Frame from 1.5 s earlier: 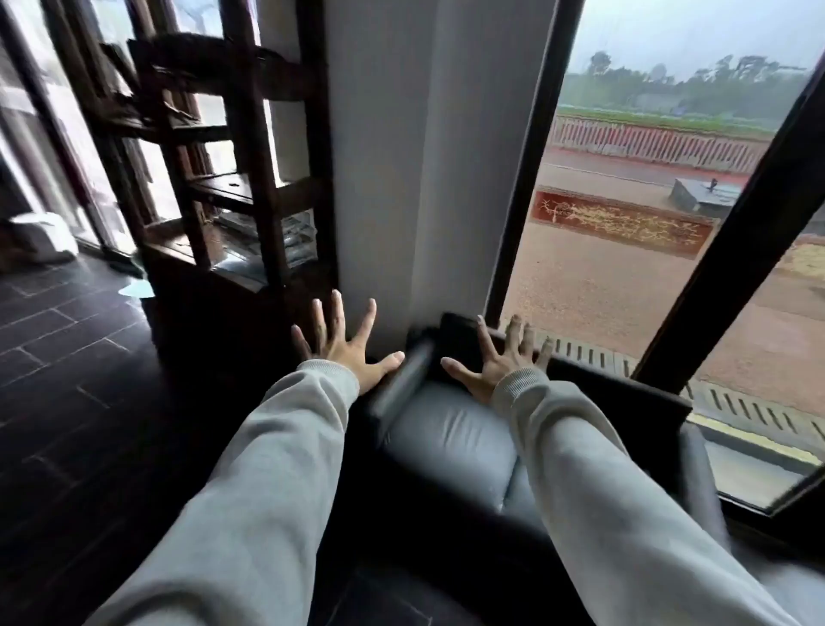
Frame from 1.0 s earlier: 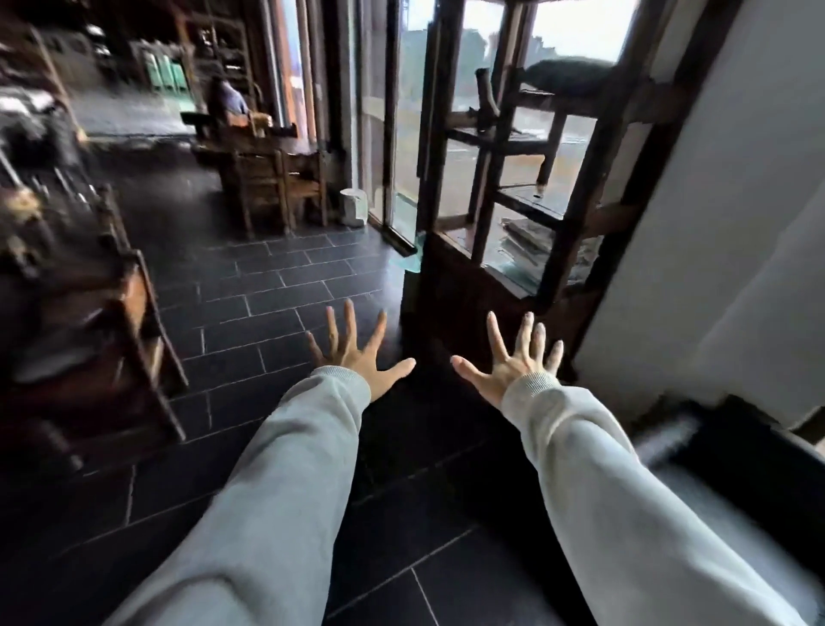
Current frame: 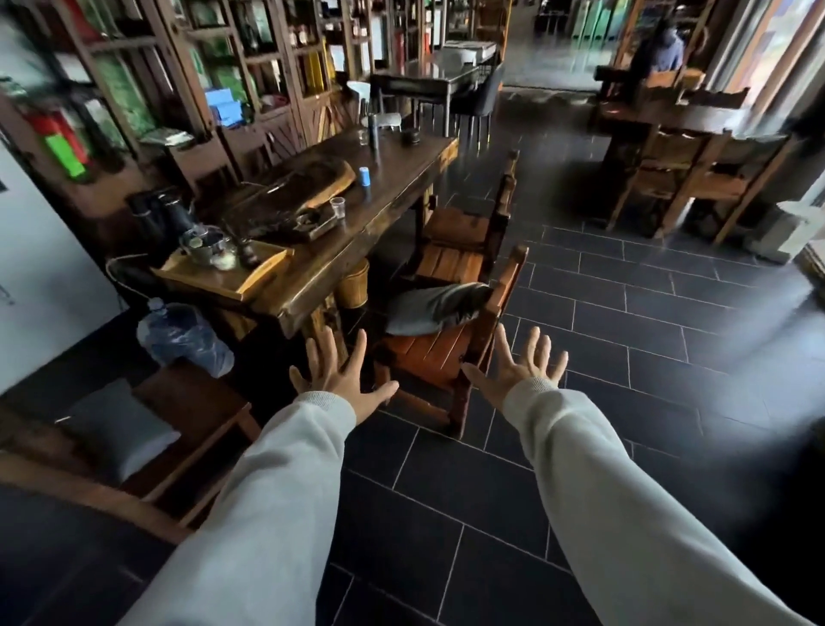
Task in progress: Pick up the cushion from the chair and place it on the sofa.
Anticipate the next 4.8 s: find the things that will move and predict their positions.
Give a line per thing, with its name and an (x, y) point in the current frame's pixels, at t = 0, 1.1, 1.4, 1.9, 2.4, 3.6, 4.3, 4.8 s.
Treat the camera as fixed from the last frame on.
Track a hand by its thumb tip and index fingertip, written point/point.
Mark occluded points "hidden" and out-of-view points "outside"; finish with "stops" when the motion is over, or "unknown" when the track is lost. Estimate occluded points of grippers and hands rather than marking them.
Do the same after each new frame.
large dark gray cushion: (436, 308) (436, 308) (436, 308) (442, 305) (430, 303) (386, 342) outside hidden
left hand: (395, 383)/(360, 331) (390, 276)/(378, 254) (405, 291)/(387, 274) (414, 325)/(397, 305) (385, 304)/(378, 298) (407, 318)/(394, 308) (782, 589)/(784, 586) outside
right hand: (463, 362)/(500, 323) (442, 271)/(462, 257) (450, 280)/(465, 267) (476, 307)/(470, 285) (470, 299)/(471, 287) (502, 355)/(498, 358) outside unknown

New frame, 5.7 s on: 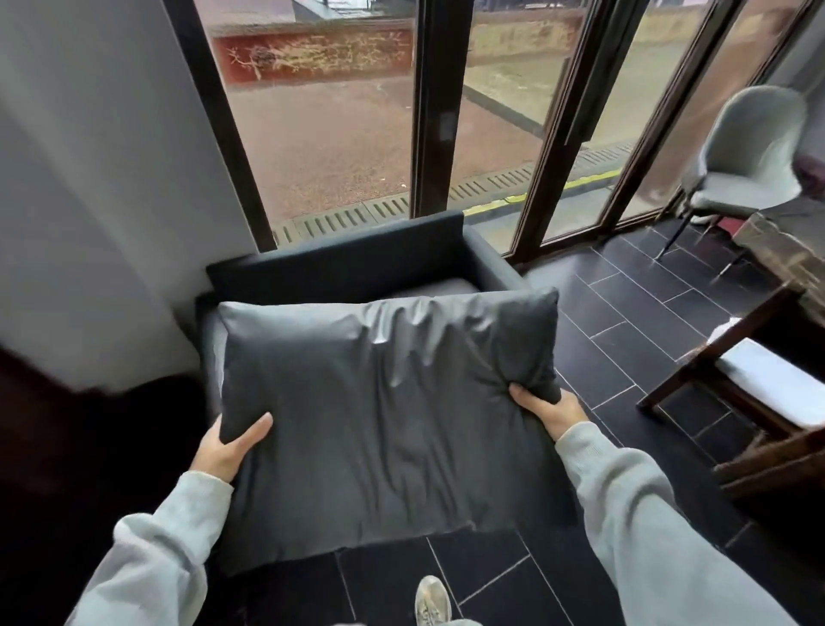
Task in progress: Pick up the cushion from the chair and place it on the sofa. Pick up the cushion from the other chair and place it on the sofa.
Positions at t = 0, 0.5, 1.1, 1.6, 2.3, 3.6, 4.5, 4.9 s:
large dark gray cushion: (393, 419) (424, 279) (428, 189) (421, 202) (422, 214) (454, 197) hidden hidden
left hand: (275, 418)/(265, 414) (342, 296)/(333, 300) (371, 208)/(356, 211) (373, 240)/(357, 237) (376, 230)/(357, 234) (314, 277)/(270, 270) unknown
right hand: (504, 387)/(516, 393) (501, 276)/(508, 283) (481, 180)/(486, 183) (460, 213)/(461, 209) (457, 219)/(470, 214) (338, 246)/(326, 220) unknown

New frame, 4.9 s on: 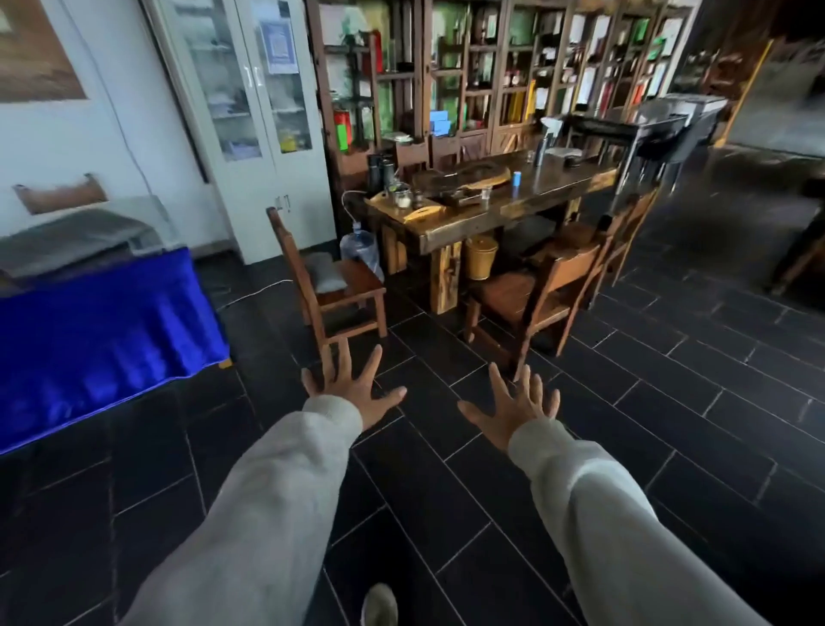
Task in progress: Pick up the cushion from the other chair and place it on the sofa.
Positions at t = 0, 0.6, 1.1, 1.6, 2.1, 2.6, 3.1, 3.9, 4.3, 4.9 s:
small narrow gray cushion: (322, 272) (322, 272) (322, 272) (322, 272) (322, 272) (322, 272) (322, 273) (326, 285) (288, 293) (187, 333)
left hand: (404, 387)/(376, 346) (371, 282)/(351, 265) (374, 249)/(355, 238) (354, 226)/(336, 221) (333, 235)/(316, 236) (328, 271)/(316, 280) (319, 273)/(313, 289) (316, 292)/(304, 305) (279, 301)/(263, 317) (232, 343)/(216, 347)
right hand: (461, 399)/(493, 362) (412, 279)/(433, 266) (407, 245)/(421, 237) (376, 220)/(386, 215) (348, 228)/(356, 225) (321, 254)/(322, 250) (312, 255)/(318, 256) (316, 262)/(327, 266) (269, 259)/(279, 276) (148, 302)/(137, 312)

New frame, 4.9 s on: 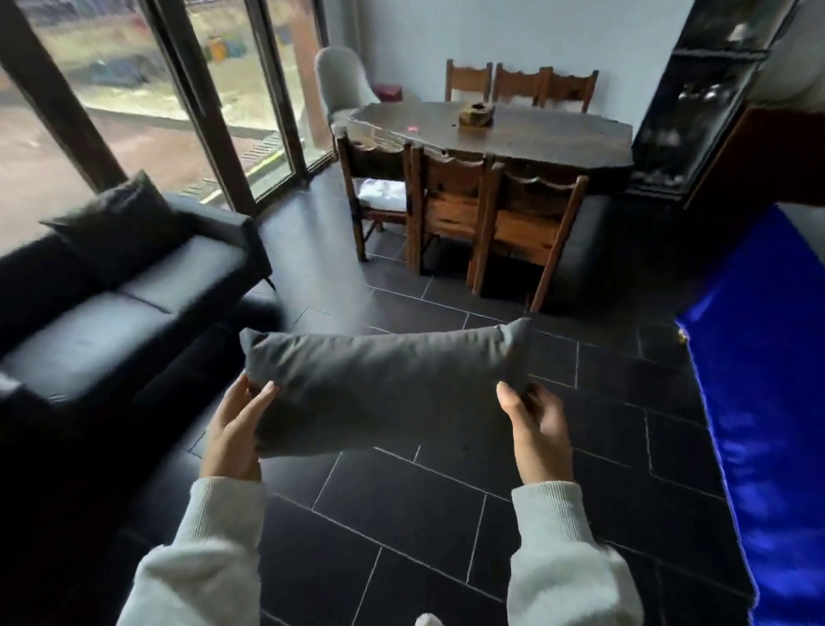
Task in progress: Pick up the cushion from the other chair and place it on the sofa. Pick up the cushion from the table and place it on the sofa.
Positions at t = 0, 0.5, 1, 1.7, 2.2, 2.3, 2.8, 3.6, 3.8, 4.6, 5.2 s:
small narrow gray cushion: (384, 390) (276, 283) (201, 202) (168, 148) (152, 172) (153, 178) (191, 210) (199, 228) (197, 226) hidden hidden
left hand: (277, 390)/(279, 367) (186, 305)/(170, 297) (124, 206)/(116, 214) (121, 147)/(98, 152) (112, 168)/(105, 168) (115, 174)/(111, 175) (162, 200)/(161, 200) (175, 221)/(173, 224) (176, 219)/(170, 222) (236, 132)/(240, 109) (390, 161)/(422, 124)
right hand: (498, 389)/(511, 385) (339, 265)/(360, 251) (255, 187)/(268, 176) (210, 138)/(220, 135) (179, 169)/(203, 167) (173, 174)/(200, 178) (208, 211)/(217, 218) (213, 228)/(228, 237) (208, 223)/(231, 232) (259, 143)/(285, 127) (394, 175)/(434, 162)

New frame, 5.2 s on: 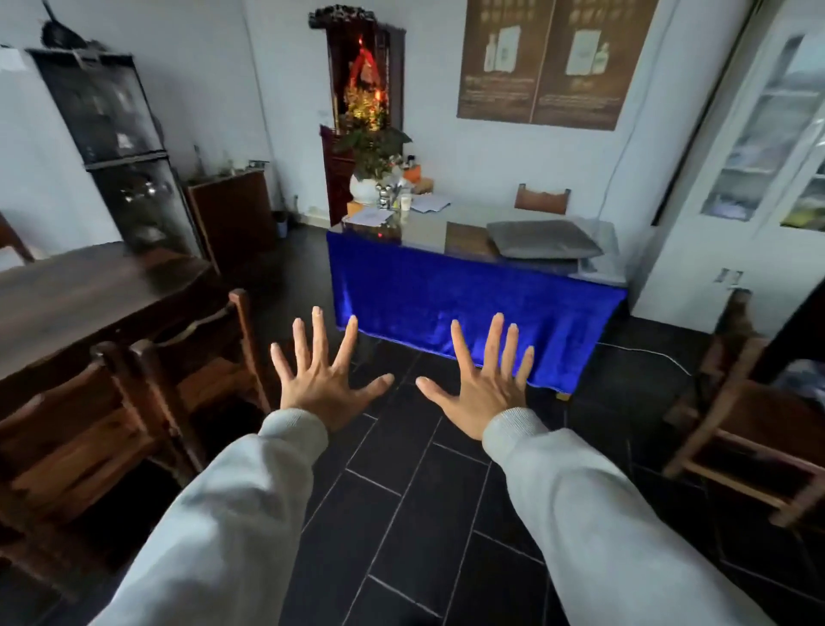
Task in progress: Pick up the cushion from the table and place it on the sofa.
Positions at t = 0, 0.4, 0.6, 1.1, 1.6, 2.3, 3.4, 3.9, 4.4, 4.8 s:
large dark gray cushion: (543, 239) (543, 239) (543, 239) (543, 239) (543, 239) (542, 234) (493, 245) (451, 284) (365, 364) (290, 456)
left hand: (391, 374)/(350, 315) (474, 297)/(453, 255) (491, 280)/(471, 243) (526, 237)/(508, 213) (536, 222)/(522, 205) (524, 232)/(504, 230) (463, 228)/(440, 242) unknown
right hand: (423, 375)/(464, 320) (517, 285)/(550, 264) (537, 273)/(568, 254) (575, 236)/(598, 223) (569, 228)/(587, 218) (567, 228)/(580, 227) (499, 216)/(510, 224) unknown

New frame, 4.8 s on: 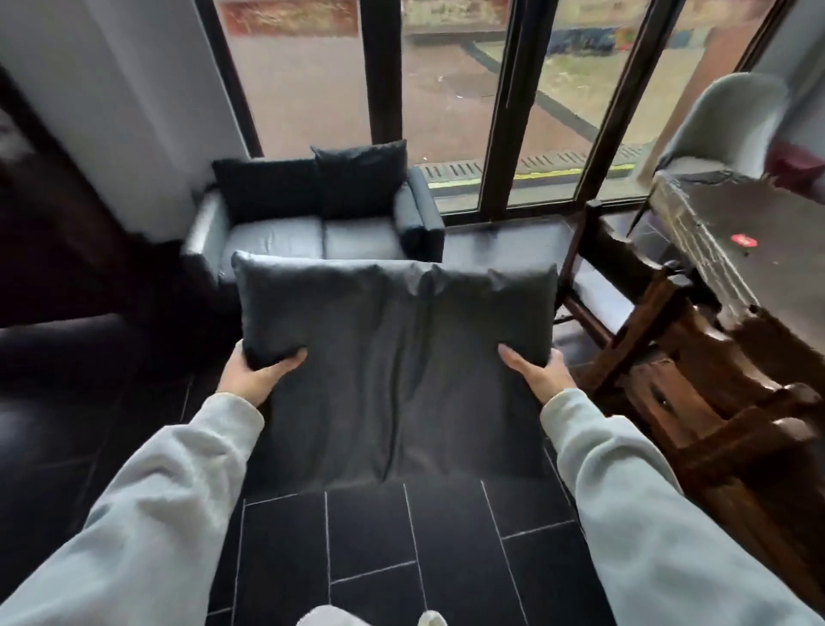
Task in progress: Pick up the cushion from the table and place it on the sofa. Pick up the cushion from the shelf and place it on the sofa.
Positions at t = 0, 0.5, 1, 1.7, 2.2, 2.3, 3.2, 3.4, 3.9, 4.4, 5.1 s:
large dark gray cushion: (397, 368) (294, 279) (275, 212) (257, 153) (251, 159) (252, 164) (258, 174) (257, 171) (262, 174) (262, 174) hidden
left hand: (304, 351)/(276, 338) (209, 265)/(187, 262) (209, 199)/(194, 198) (200, 137)/(185, 148) (201, 137)/(199, 157) (201, 140)/(201, 163) (217, 158)/(214, 165) (216, 161)/(213, 163) (227, 162)/(215, 164) (192, 125)/(175, 117) outside
right hand: (498, 349)/(521, 350) (360, 254)/(379, 257) (327, 193)/(338, 192) (292, 123)/(305, 136) (286, 149)/(299, 148) (287, 154)/(298, 153) (287, 160)/(306, 161) (291, 160)/(306, 160) (275, 160)/(292, 153) (207, 121)/(220, 113) outside

